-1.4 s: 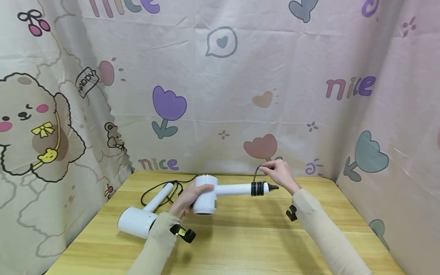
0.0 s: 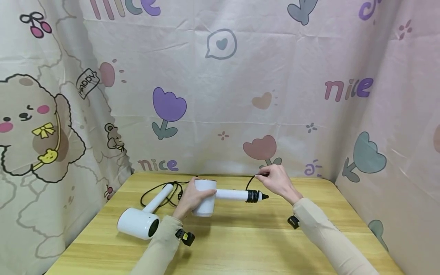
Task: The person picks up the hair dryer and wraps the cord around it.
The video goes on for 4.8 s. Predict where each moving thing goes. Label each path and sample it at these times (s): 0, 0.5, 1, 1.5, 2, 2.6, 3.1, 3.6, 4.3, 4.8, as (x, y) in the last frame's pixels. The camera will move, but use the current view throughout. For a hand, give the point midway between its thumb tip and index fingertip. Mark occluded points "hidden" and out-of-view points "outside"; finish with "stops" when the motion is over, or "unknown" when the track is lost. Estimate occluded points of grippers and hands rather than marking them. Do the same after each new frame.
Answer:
white hair dryer with black cord: (220, 195) (217, 187) (212, 179) (213, 177) (215, 179) (220, 193) (222, 204) (227, 204) (229, 202) (235, 201)
left hand: (204, 187) (198, 182) (194, 176) (194, 174) (198, 176) (206, 186) (210, 195) (215, 194) (216, 192) (219, 193)
right hand: (252, 178) (247, 182) (242, 185) (246, 191) (250, 190) (251, 183) (247, 197) (248, 196) (245, 201) (251, 204)

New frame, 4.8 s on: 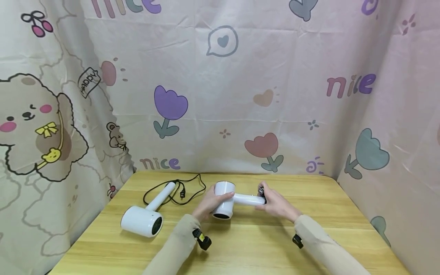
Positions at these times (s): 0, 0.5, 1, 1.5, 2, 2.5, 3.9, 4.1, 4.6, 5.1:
white hair dryer with black cord: (237, 199) (248, 201) (259, 206) stops
white hair dryer with black cord: (150, 210) (150, 210) (150, 210) (150, 210) (150, 210) (150, 210) (150, 210) (151, 208) (159, 204) (159, 204)
left hand: (222, 191) (232, 197) (241, 204) (240, 207) (244, 210) (238, 212) (153, 212) (150, 212) (146, 202) (138, 201)
right hand: (253, 202) (264, 204) (272, 203) (271, 206) (269, 207) (265, 207) (263, 191) (262, 190) (261, 192) (262, 194)

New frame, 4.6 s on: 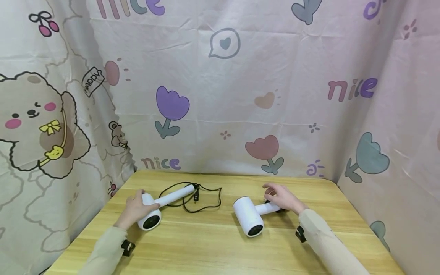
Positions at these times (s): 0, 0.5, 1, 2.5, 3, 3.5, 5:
white hair dryer with black cord: (158, 203) (158, 203) (172, 184) (202, 178) (202, 183) (203, 184) (204, 187)
left hand: (145, 201) (138, 200) (156, 188) (184, 179) stops
right hand: (261, 193) (261, 196) (245, 191) (242, 173) (238, 178) (236, 192) (236, 200)

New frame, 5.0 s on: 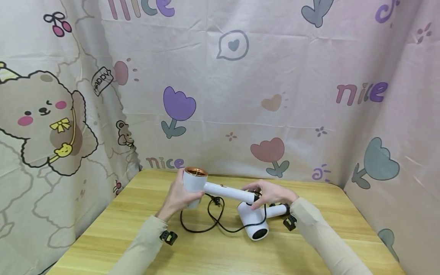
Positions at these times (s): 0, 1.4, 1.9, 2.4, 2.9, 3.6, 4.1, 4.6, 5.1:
white hair dryer with black cord: (210, 188) (204, 178) (202, 179) (202, 184) (205, 186) (202, 179) (198, 174) (198, 175) (204, 181)
left hand: (191, 183) (185, 177) (184, 179) (184, 181) (186, 180) (183, 177) (179, 174) (181, 175) (188, 178)
right hand: (241, 202) (238, 178) (240, 181) (241, 186) (242, 186) (236, 172) (236, 171) (245, 182) (251, 177)

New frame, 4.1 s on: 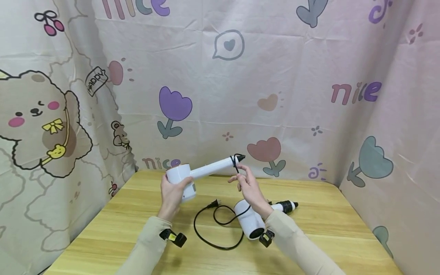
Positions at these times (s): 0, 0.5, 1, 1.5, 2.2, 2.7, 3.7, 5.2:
white hair dryer with black cord: (195, 174) (194, 176) (200, 181) (205, 185) (203, 183) (198, 175) (195, 168) (204, 178)
left hand: (175, 175) (177, 175) (185, 179) (188, 178) (186, 180) (180, 174) (178, 168) (188, 174)
right hand: (232, 171) (241, 182) (248, 176) (242, 169) (239, 168) (239, 173) (241, 180) (251, 159)

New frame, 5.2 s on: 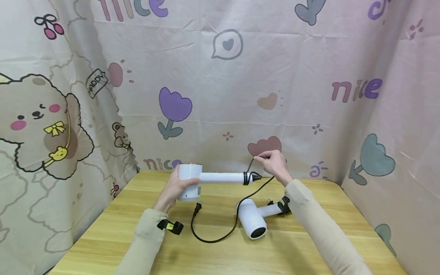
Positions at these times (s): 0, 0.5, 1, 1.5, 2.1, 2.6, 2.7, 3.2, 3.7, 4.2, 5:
white hair dryer with black cord: (205, 178) (207, 182) (201, 179) (199, 172) (196, 167) (197, 166) (195, 165) (201, 172) (208, 179) (207, 180) (199, 168)
left hand: (189, 174) (190, 175) (185, 175) (180, 169) (178, 165) (178, 167) (177, 167) (185, 173) (192, 174) (190, 176) (180, 167)
right hand: (251, 159) (245, 163) (240, 166) (237, 169) (234, 173) (238, 174) (239, 174) (242, 164) (246, 159) (240, 157) (236, 159)

